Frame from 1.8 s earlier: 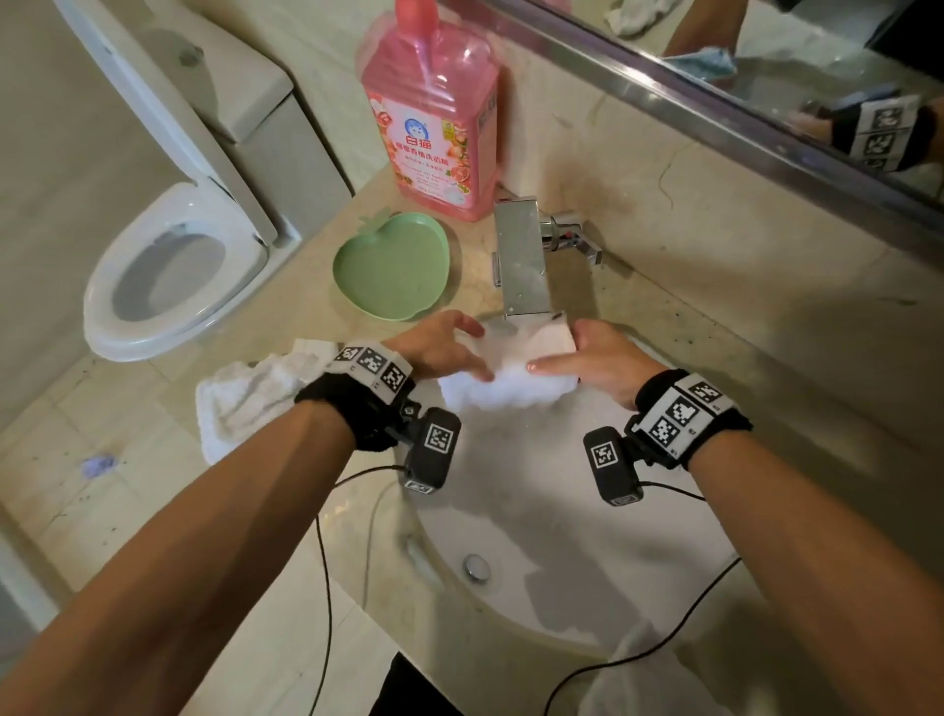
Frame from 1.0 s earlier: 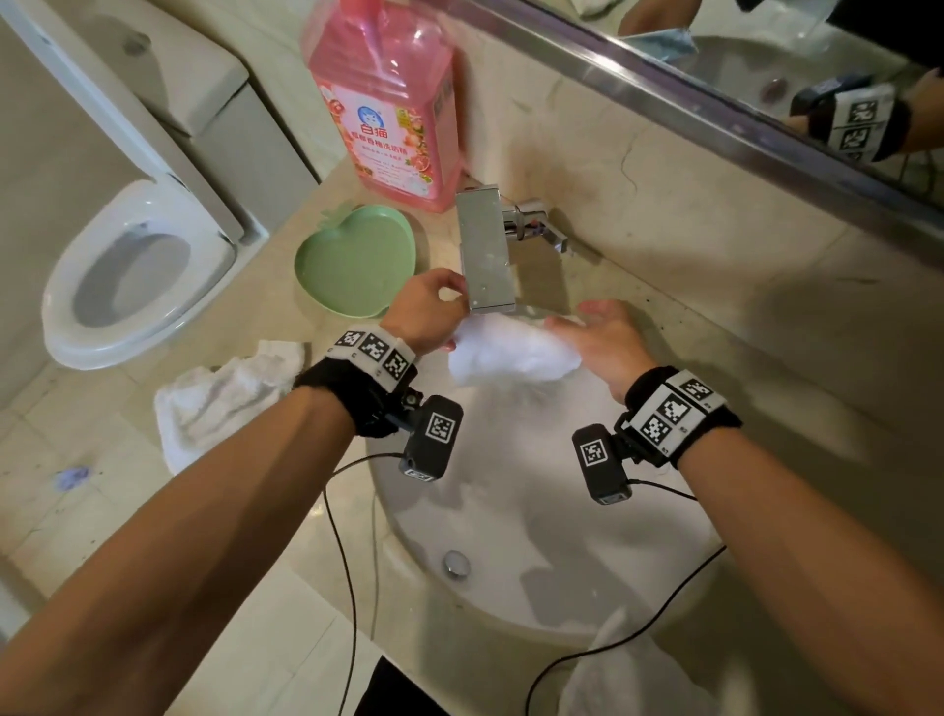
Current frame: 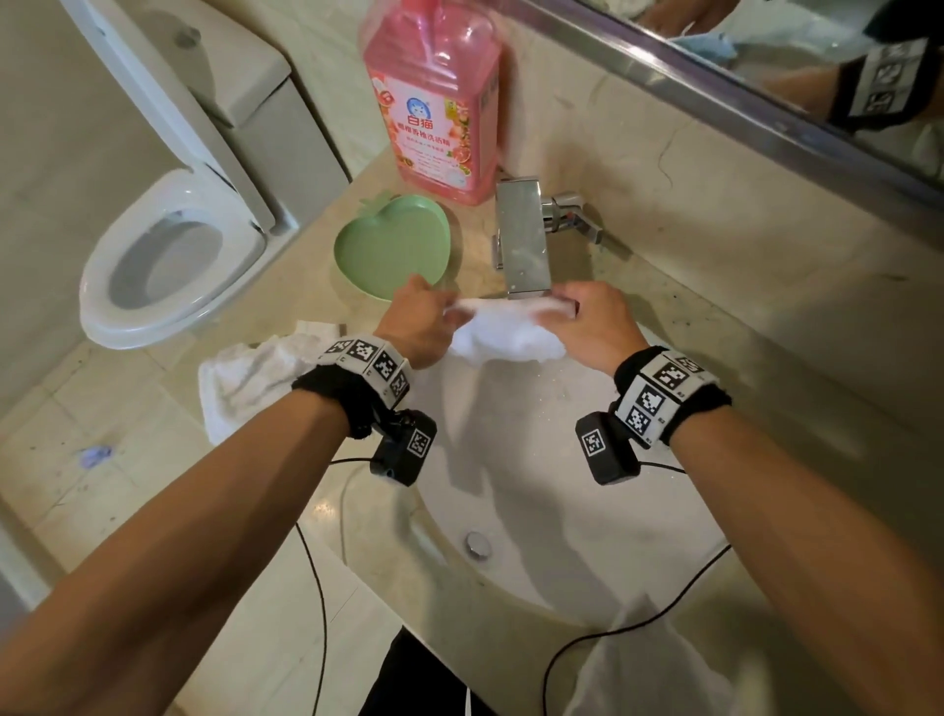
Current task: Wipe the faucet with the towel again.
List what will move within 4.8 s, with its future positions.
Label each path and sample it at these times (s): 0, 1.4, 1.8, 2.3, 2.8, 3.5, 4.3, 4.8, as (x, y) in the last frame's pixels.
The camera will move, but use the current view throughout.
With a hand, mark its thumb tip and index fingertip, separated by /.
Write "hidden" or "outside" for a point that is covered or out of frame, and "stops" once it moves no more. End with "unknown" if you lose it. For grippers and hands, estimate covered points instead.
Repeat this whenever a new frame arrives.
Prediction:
small white towel: (506, 329) (544, 345) (539, 342) (541, 337) (542, 338) (492, 326) (524, 338) (554, 320)
left hand: (469, 306)/(459, 309) (507, 335)/(500, 337) (490, 331)/(492, 333) (468, 337)/(488, 337) (512, 339)/(511, 301) (458, 299)/(473, 301) (513, 319)/(525, 317) (534, 352)/(525, 323)
right hand: (538, 311)/(544, 288) (542, 300)/(540, 301) (553, 300)/(554, 307) (556, 289)/(557, 301) (536, 319)/(539, 316) (529, 323)/(533, 307) (522, 335)/(525, 293) (576, 328)/(570, 292)

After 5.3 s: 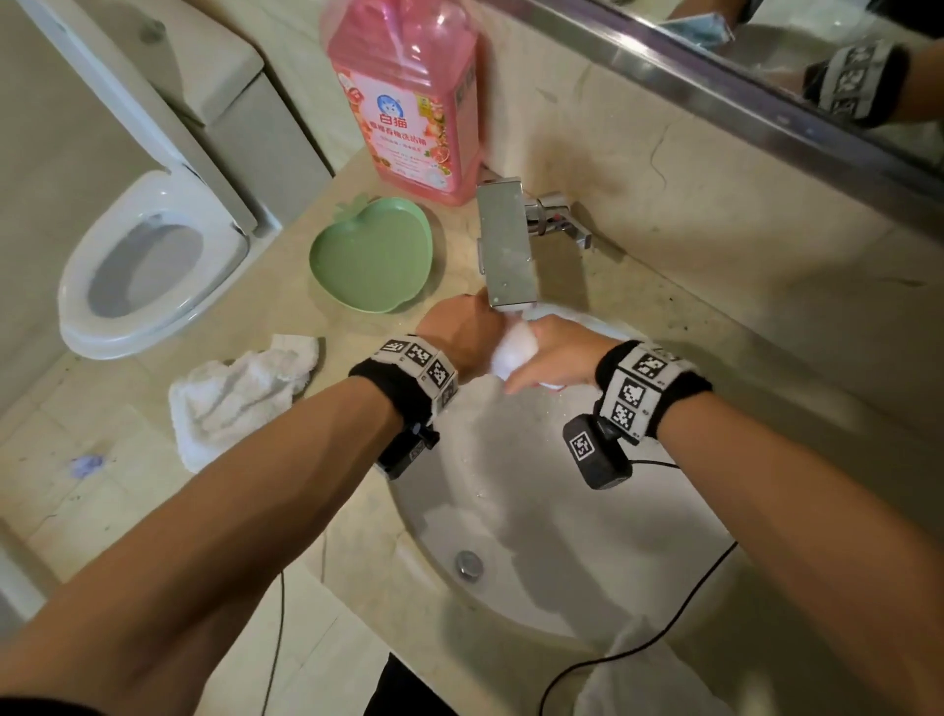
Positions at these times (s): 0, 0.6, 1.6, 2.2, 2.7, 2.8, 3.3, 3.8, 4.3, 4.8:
small white towel: (515, 351) (523, 345) (499, 344) (492, 345) (516, 338) (516, 337) (474, 342) (487, 358) (506, 337) (540, 341)
left hand: (491, 342)/(492, 328) (499, 355)/(494, 343) (496, 378)/(493, 312) (512, 375)/(481, 322) (538, 358)/(515, 312) (535, 348)/(502, 302) (465, 298)/(441, 310) (468, 310)/(446, 315) (504, 370)/(504, 308) (516, 337)/(525, 321)
right hand: (501, 388)/(511, 356) (519, 368)/(530, 357) (499, 372)/(500, 313) (508, 355)/(506, 335) (538, 344)/(530, 326) (539, 344)/(534, 326) (492, 330)/(496, 299) (520, 340)/(514, 315) (536, 332)/(529, 282) (525, 365)/(547, 331)

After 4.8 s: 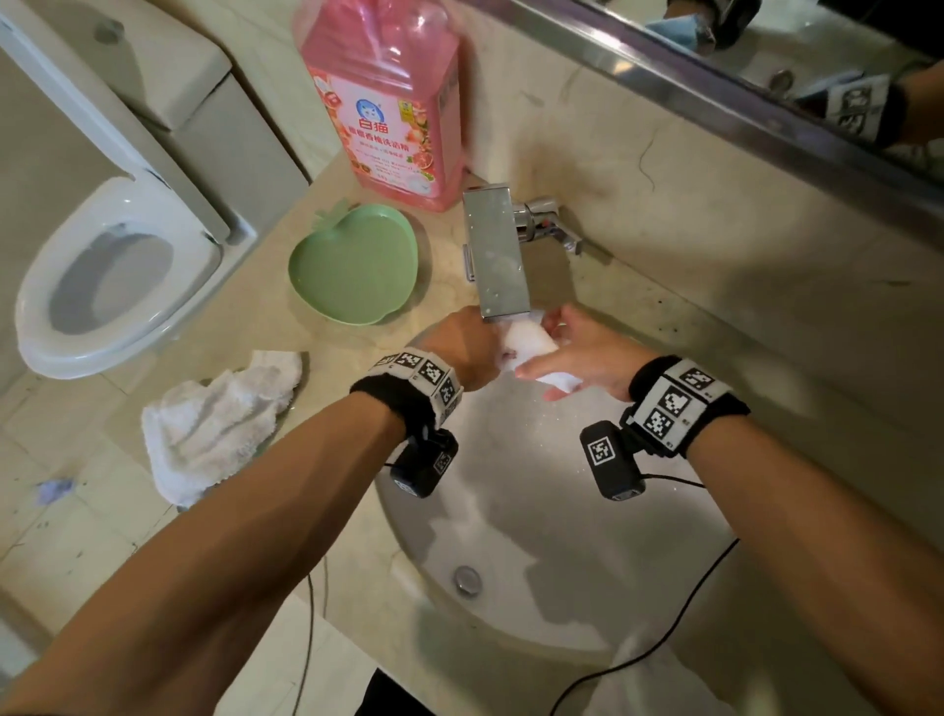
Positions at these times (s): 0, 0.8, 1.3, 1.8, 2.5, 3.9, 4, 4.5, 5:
small white towel: (531, 348) (518, 349) (489, 357) (497, 341) (509, 353) (522, 356) (511, 350) (520, 344) (527, 349)
left hand: (507, 345)/(515, 328) (511, 344)/(512, 338) (498, 381)/(484, 330) (503, 373)/(478, 320) (494, 325)/(480, 304) (495, 356)/(480, 327) (494, 365)/(479, 319) (509, 348)/(511, 331) (510, 345)/(502, 341)
right hand: (518, 374)/(538, 338) (507, 371)/(515, 351) (499, 377)/(469, 338) (492, 353)/(485, 304) (534, 349)/(528, 338) (517, 388)/(509, 327) (513, 383)/(508, 341) (510, 380)/(523, 322) (514, 363)/(528, 356)

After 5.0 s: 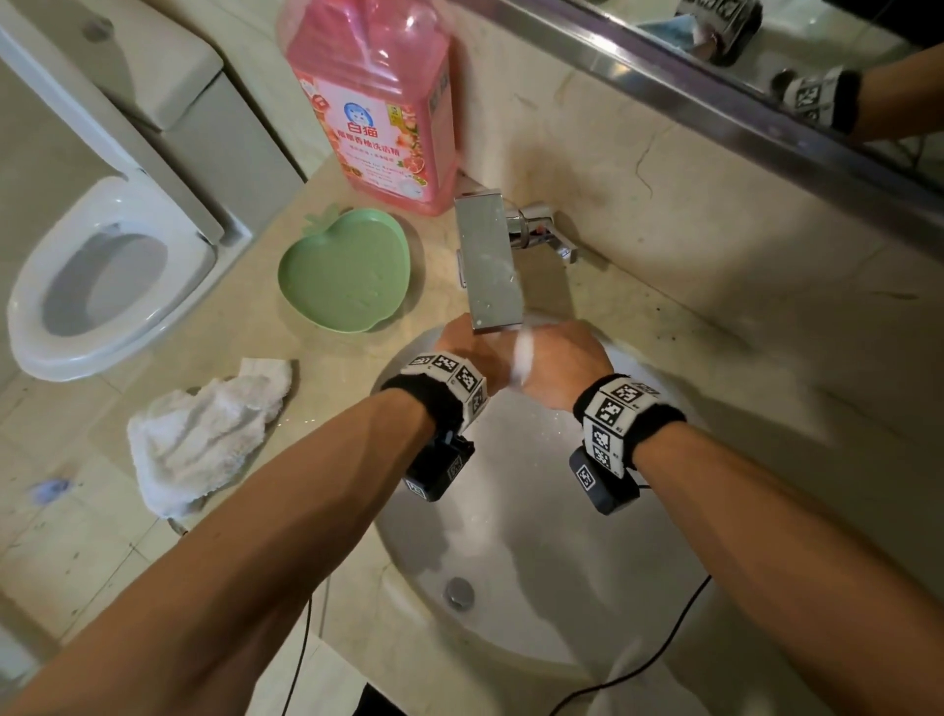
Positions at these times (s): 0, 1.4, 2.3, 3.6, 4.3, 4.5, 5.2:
small white towel: (522, 356) (500, 348) (491, 381) (478, 376) (499, 359) (483, 379) (487, 376)
left hand: (505, 352)/(496, 348) (482, 355)/(445, 369) (494, 357)/(487, 336) (477, 337)/(478, 351) (425, 331)/(424, 344) (424, 351)/(411, 363) (450, 345)/(435, 368)
right hand: (509, 370)/(523, 364) (490, 366)/(514, 319) (478, 357)/(480, 353) (494, 360)/(476, 348) (569, 314)/(552, 315) (560, 312)/(545, 316) (528, 317)/(513, 327)

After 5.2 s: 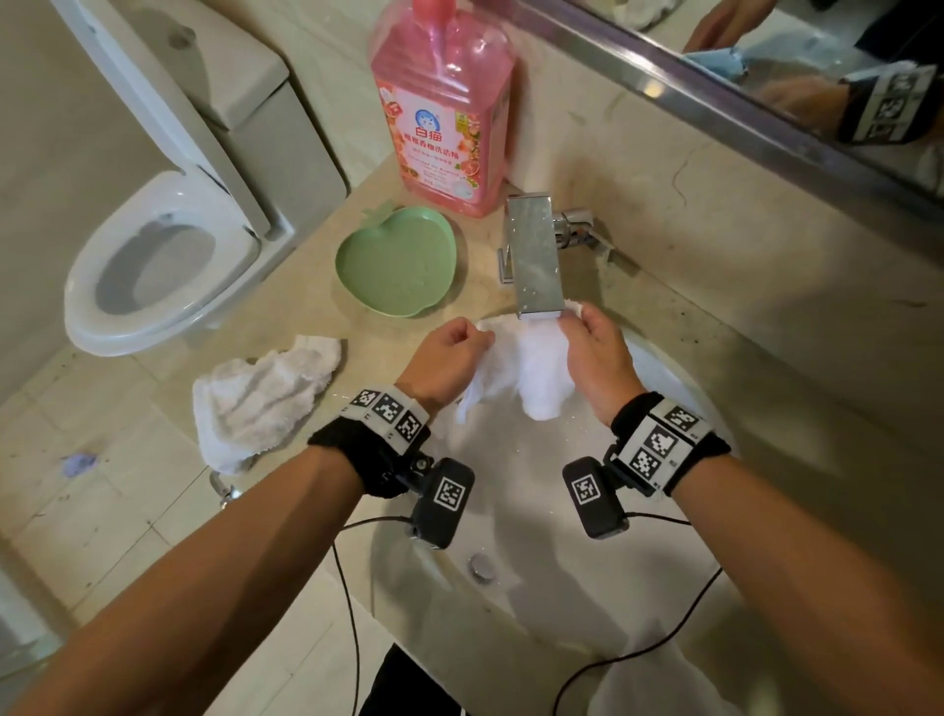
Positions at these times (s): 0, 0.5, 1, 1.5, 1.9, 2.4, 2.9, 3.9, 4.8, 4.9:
small white towel: (524, 362) (569, 353) (518, 368) (538, 364) (533, 349) (515, 353) (545, 347) (536, 348) (515, 342) (516, 348)
left hand: (492, 330)/(477, 350) (521, 326)/(534, 317) (507, 346)/(519, 347) (501, 348)/(512, 313) (504, 331)/(486, 328) (491, 354)/(497, 310) (520, 347)/(521, 319) (522, 340)/(515, 342) (513, 361)/(494, 330) (516, 368)/(498, 328)
right hand: (564, 310)/(549, 319) (625, 293)/(606, 305) (518, 342)/(514, 315) (555, 345)/(530, 329) (568, 327)/(558, 313) (541, 340)/(519, 301) (554, 367)/(571, 339) (529, 363)/(538, 343) (531, 360)/(532, 326) (535, 367)/(531, 336)

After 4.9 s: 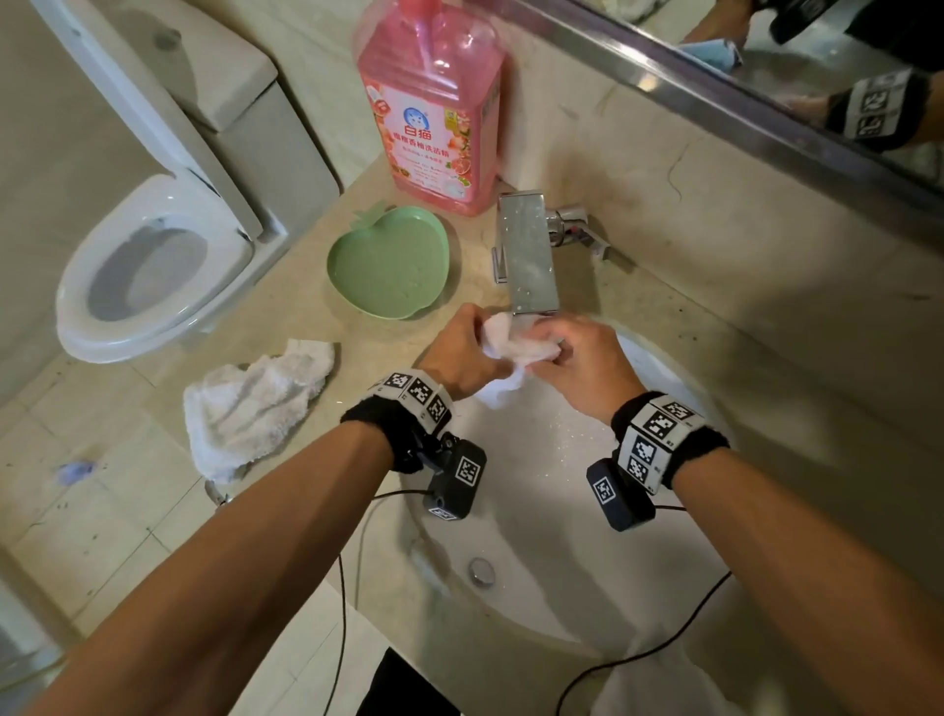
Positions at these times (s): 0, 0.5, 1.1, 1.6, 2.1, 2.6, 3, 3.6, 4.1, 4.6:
small white towel: (512, 348) (532, 352) (511, 363) (530, 369) (535, 378) (521, 369) (493, 363) (532, 354) stops
left hand: (512, 369)/(493, 329) (517, 342)/(531, 338) (526, 351)/(519, 332) (519, 339)/(513, 329) (515, 325)/(518, 339) (504, 348)/(516, 340) (476, 333)/(494, 324) (525, 346)/(535, 330) (529, 369)/(523, 338) (520, 343)/(513, 333)
right hand: (532, 367)/(527, 336) (525, 369)/(535, 324) (504, 364)/(532, 338) (564, 344)/(549, 345) (559, 339)/(542, 337) (566, 346)/(550, 320) (527, 363)/(535, 358) (521, 361)/(533, 312) (554, 371)/(555, 342) (523, 362)/(528, 349)

